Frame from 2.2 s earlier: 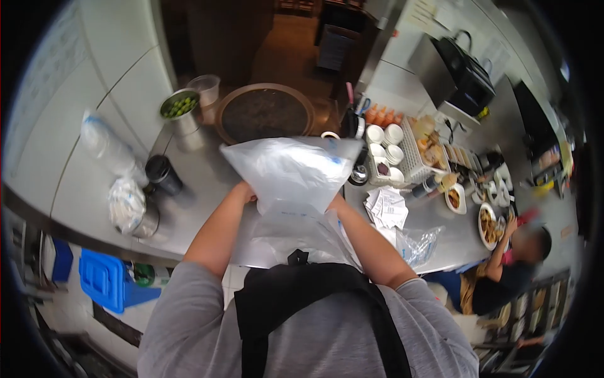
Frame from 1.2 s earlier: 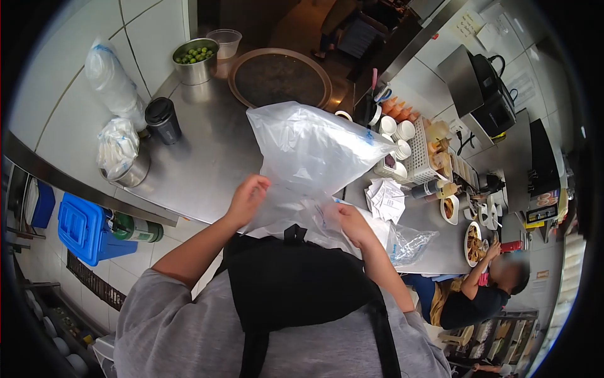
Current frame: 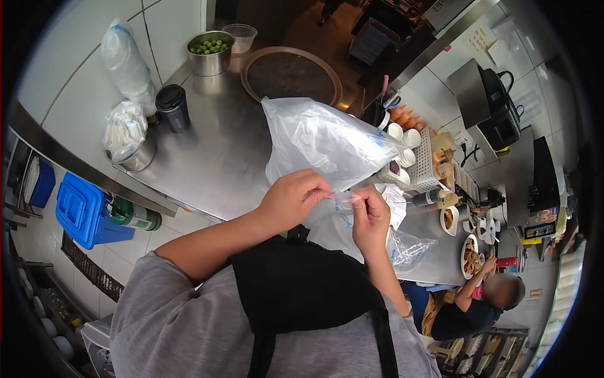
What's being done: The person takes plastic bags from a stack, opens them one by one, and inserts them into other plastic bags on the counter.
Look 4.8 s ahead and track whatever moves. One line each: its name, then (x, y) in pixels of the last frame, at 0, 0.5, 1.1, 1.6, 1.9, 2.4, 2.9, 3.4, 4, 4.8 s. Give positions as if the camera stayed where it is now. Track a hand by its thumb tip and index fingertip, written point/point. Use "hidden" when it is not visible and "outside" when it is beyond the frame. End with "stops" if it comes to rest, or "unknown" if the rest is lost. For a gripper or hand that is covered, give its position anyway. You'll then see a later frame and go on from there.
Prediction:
bundle of nested plastic bags: (323, 145) (323, 145) (323, 145) (323, 145) (323, 145) (323, 145) (323, 145) (323, 145) (323, 145) (310, 164)
clear plastic bag with blue print: (332, 222) (344, 224) (332, 202) (341, 175) (370, 175) (342, 164) (322, 165) (351, 168) (330, 153) (322, 157)
left hand: (326, 194)/(327, 188) (316, 237)/(313, 232) (349, 144)/(354, 140) (339, 85)/(336, 87) (342, 99)/(338, 103) (318, 95)/(320, 91) (290, 113)/(314, 97) (294, 125)/(307, 124) (277, 163)/(280, 146) (278, 190)/(282, 182)
right hand: (351, 192)/(352, 197) (409, 179)/(400, 181) (357, 228)/(354, 206) (377, 229)/(369, 223) (435, 150)/(424, 135) (381, 180)/(380, 170) (387, 153)/(383, 142) (354, 159)/(353, 149) (343, 174)/(346, 163) (329, 189)/(325, 183)

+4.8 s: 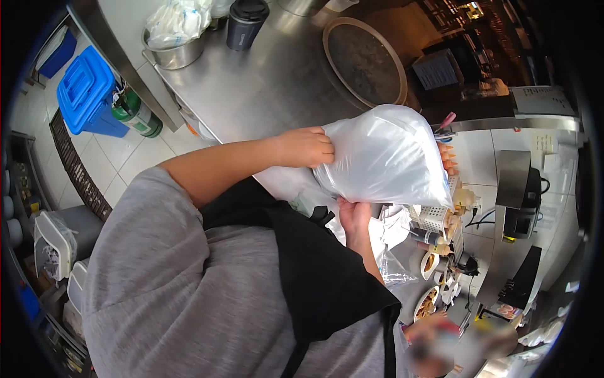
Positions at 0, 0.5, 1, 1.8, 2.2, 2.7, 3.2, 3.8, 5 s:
bundle of nested plastic bags: (373, 159) (377, 148) (370, 133) (383, 131) (390, 126) (398, 129) (398, 129) (398, 129) (353, 132)
clear plastic bag with blue print: (382, 158) (385, 145) (376, 128) (389, 127) (395, 123) (402, 128) (402, 128) (402, 128) (353, 130)
clear plastic bag with blue print: hidden hidden hidden hidden hidden (349, 231) (374, 226) (360, 218) (302, 177)
left hand: (317, 163)/(327, 158) (309, 164)/(316, 160) (312, 124)/(322, 118) (317, 136)/(321, 127) (325, 136)/(328, 127) (334, 198)/(340, 178) (364, 212)/(382, 203) (386, 190)/(386, 183) (307, 143)/(318, 135)
right hand: (360, 186)/(358, 178) (381, 171)/(374, 167) (371, 156)/(368, 152) (373, 169)/(376, 166) (374, 162)/(381, 158) (387, 213)/(395, 206) (373, 236)/(396, 218) (401, 204)/(409, 196) (329, 189)/(333, 185)

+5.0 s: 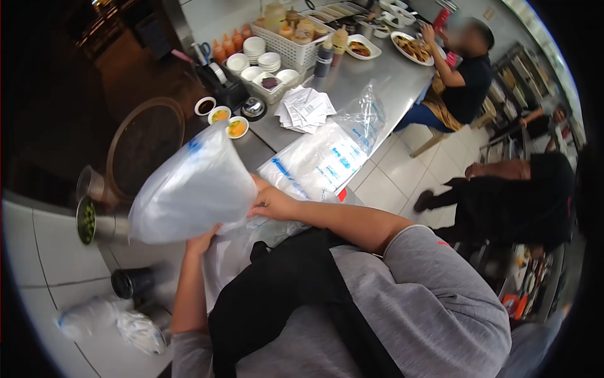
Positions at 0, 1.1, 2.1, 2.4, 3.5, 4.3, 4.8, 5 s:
bundle of nested plastic bags: (198, 187) (382, 54) (421, 53) (421, 53) (421, 53) (421, 53) (421, 53) (412, 61)
clear plastic bag with blue print: (196, 185) (372, 52) (404, 46) (404, 46) hidden hidden hidden hidden
clear plastic bag with blue print: (241, 244) (446, 111) (440, 104) (445, 104) (443, 57) (403, 46) (393, 58) (391, 61)
left hand: (217, 224)/(209, 211) (385, 93)/(375, 84) (402, 100)/(397, 93) (398, 88)/(394, 85) (406, 32)/(403, 26) (370, 52)/(378, 57) (362, 90)/(352, 78) (366, 98)/(353, 88)
right hand: (252, 214)/(248, 210) (409, 92)/(408, 88) (409, 85)/(412, 93) (400, 78)/(398, 88) (427, 32)/(418, 20) (392, 57)/(389, 60) (394, 73)/(389, 68) (393, 83)/(390, 78)

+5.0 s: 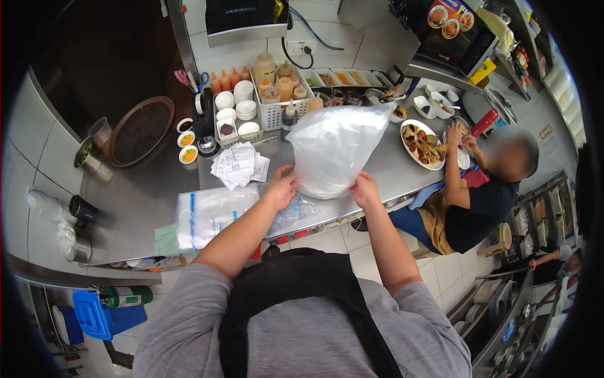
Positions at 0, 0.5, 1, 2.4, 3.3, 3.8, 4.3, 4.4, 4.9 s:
clear plastic bag with blue print: hidden hidden (218, 216) (154, 167) (114, 225) (170, 212) (306, 202) (325, 202) (349, 197)
left hand: (298, 179)/(295, 163) (293, 182)/(291, 161) (191, 203)/(189, 193) (172, 227)/(164, 215) (112, 222)/(113, 219) (158, 203)/(150, 197) (300, 189)/(299, 176) (319, 181)/(318, 170) (350, 162)/(351, 155)
right hand: (353, 175)/(356, 167) (345, 187)/(356, 165) (338, 205)/(350, 195) (153, 107)/(151, 110) (177, 246)/(172, 239) (186, 193)/(185, 192) (319, 176)/(320, 175) (341, 169)/(340, 169) (372, 153)/(370, 159)

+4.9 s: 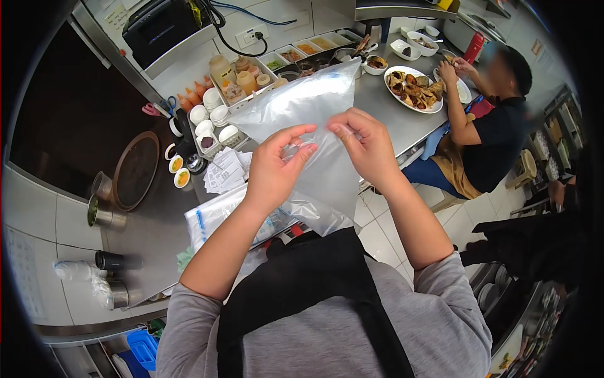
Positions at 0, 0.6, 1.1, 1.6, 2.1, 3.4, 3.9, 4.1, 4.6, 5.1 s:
bundle of nested plastic bags: (307, 106) (307, 106) (307, 106) (307, 106) (307, 106) (307, 106) (309, 134) (312, 139) stops
clear plastic bag with blue print: (321, 180) (312, 169) (322, 176) (336, 176) (332, 174) (324, 123) (318, 130) stops
left hand: (311, 141)/(311, 132) (285, 142)/(294, 146) (276, 148)/(281, 165) (276, 151)/(287, 144) (283, 160)/(289, 143) (280, 153)/(286, 160) (276, 151)/(286, 150) (278, 162)/(288, 161) (284, 148)/(287, 150) (282, 132)/(291, 131)
right hand: (331, 122)/(333, 128) (321, 117)/(319, 130) (342, 165)/(336, 154) (344, 157)/(333, 138) (357, 156)/(349, 133) (336, 134)/(333, 139) (327, 164)/(325, 161) (334, 165)/(332, 166) (346, 140)/(341, 142) (340, 145)/(339, 145)

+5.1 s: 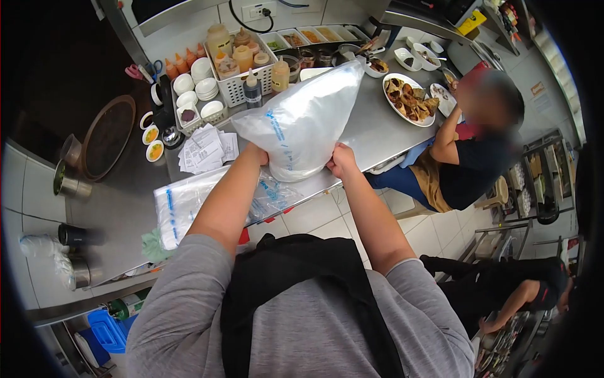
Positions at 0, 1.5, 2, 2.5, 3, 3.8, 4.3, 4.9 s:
bundle of nested plastic bags: (304, 128) (280, 142) stops
clear plastic bag with blue print: (305, 123) (283, 137) stops
clear plastic bag with blue print: hidden (195, 210) (145, 205) (138, 193) (146, 204) (99, 174) (154, 201) (202, 189)
left hand: (273, 118)/(282, 118) (162, 219)/(160, 217) (132, 173)/(131, 178) (99, 159)/(95, 160) (102, 172)/(99, 162) (130, 188)/(128, 180) (130, 195)/(85, 148) (149, 151)/(154, 141)
right hand: (328, 142)/(327, 141) outside (154, 231)/(149, 228) (189, 218)/(187, 208) (141, 186)/(140, 162) (70, 145)/(75, 132) (121, 163)/(131, 153) (269, 133)/(262, 126)

